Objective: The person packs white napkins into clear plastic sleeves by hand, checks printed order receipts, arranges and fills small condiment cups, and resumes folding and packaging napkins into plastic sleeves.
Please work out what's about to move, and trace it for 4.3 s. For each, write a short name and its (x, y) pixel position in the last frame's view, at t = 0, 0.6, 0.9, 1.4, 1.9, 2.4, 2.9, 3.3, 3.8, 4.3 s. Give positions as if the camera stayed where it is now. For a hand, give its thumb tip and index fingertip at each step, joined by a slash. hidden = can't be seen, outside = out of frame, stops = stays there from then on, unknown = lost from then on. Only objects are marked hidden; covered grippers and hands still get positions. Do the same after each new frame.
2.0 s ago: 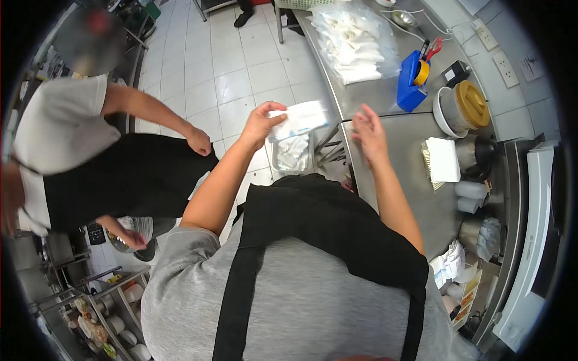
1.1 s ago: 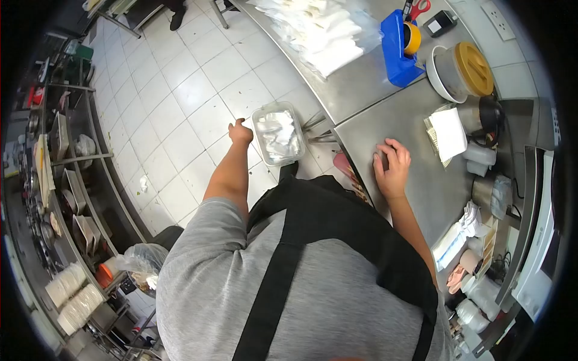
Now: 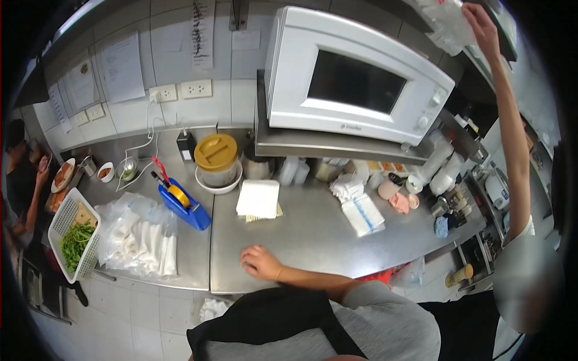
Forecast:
clear plastic sleeve with napkin: hidden hidden hidden hidden hidden hidden hidden (120, 221) (207, 245) (268, 242)
right hand: (248, 267)/(245, 263) (245, 268)/(243, 264) (247, 267)/(244, 263) (300, 232)/(299, 229) (326, 219)/(331, 206) (266, 249)/(261, 239) (264, 247)/(260, 238) (255, 249)/(249, 239) (232, 236)/(225, 237) (293, 229)/(284, 231)

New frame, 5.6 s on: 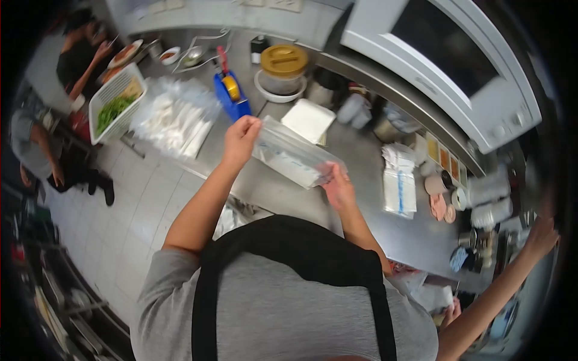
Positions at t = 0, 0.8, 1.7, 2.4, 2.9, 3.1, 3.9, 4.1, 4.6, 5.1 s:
clear plastic sleeve with napkin: (294, 155) (295, 161) (339, 164) (330, 177) stops
printed order receipt: hidden hidden hidden (547, 155) (547, 155) (547, 155) (544, 146) (545, 147) (550, 171) (553, 186)
left hand: (259, 123)/(260, 127) (243, 143)/(241, 116) (314, 163)/(315, 159) (360, 222)/(359, 204) (347, 249)/(341, 239) (283, 312)/(276, 307) (341, 336)/(332, 332) (341, 342)/(332, 338) (470, 281)/(471, 271) unknown
right hand: (337, 165)/(327, 163) (330, 162)/(322, 164) (405, 171)/(395, 169) (519, 224)/(519, 223) (540, 246)/(540, 241) unknown

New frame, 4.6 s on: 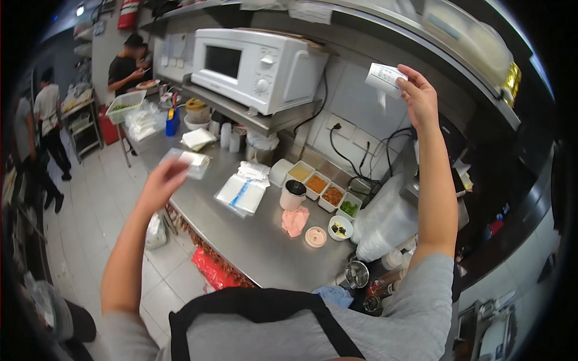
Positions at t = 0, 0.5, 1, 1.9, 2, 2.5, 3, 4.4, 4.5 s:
printed order receipt: (387, 79) (292, 50) (205, 101) (126, 217) (114, 227) (64, 264) hidden (18, 234) (25, 221)
printed order receipt: hidden (310, 109) (445, 60) hidden hidden hidden hidden hidden hidden
left hand: (184, 177)/(186, 165) (281, 58)/(308, 71) (198, 117)/(198, 102) (133, 241)/(116, 215) (123, 254)/(102, 225) (71, 294)/(46, 270) unknown
right hand: (399, 79)/(399, 67) (326, 116)/(322, 91) (456, 74)/(456, 68) (467, 87)/(474, 82) (454, 91)/(466, 83) unknown

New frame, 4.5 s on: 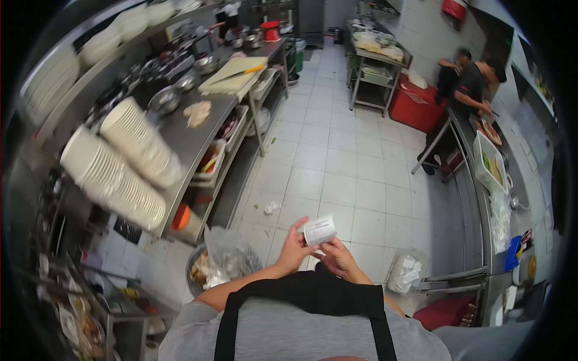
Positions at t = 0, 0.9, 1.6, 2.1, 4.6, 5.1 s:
printed order receipt: (319, 230) (332, 82) (246, 15) (227, 11) hidden hidden
left hand: (318, 245)/(308, 221) (252, 214)/(250, 217) (254, 155)/(248, 159) (287, 151)/(281, 160) unknown
right hand: (323, 244)/(320, 234) (336, 91)/(335, 89) (249, 21)/(248, 21) (230, 11)/(225, 12) unknown

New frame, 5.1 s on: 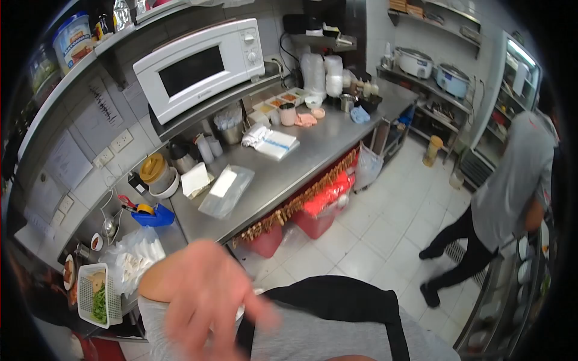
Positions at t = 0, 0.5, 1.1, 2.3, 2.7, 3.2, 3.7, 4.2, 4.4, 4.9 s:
clear plastic sleeve with napkin: (226, 190) (227, 188) (212, 161) (244, 179) (221, 168) (239, 176) stops
left hand: (268, 302)/(254, 330) (230, 212)/(228, 199) (208, 139)/(206, 138) (234, 150)/(223, 136) (230, 165)/(231, 159) (277, 187)/(263, 186) (300, 169)/(292, 164) (335, 126)/(327, 114) (342, 121)/(333, 112) (345, 124)/(338, 124)
right hand: (385, 306)/(386, 306) (367, 212)/(369, 209) (258, 143)/(251, 132) (250, 149)/(250, 148) (252, 149)/(247, 145) (378, 180)/(373, 177) (405, 177)/(401, 175) (401, 105)/(399, 102) (397, 93)/(395, 91) (368, 78)/(367, 77)

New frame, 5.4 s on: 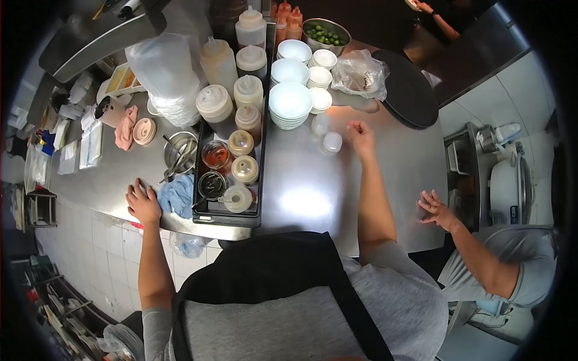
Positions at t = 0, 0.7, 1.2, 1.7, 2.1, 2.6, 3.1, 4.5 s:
small clear plastic cups: (331, 142) (294, 157) stops
small white sauce dish: (319, 98) (319, 98) (317, 97) (342, 99) (336, 105) (323, 118) stops
squeeze bottle with yellowish cap: (245, 169) (245, 169) (245, 169) (245, 169) (245, 169) (252, 175) (362, 103) (358, 119)
right hand: (345, 128)/(346, 125) (287, 153)/(286, 142) (321, 110)/(319, 103) (342, 107)/(344, 106) (295, 102)/(295, 92) (242, 193)/(244, 160) (346, 113)/(363, 88) (357, 138)/(366, 121)

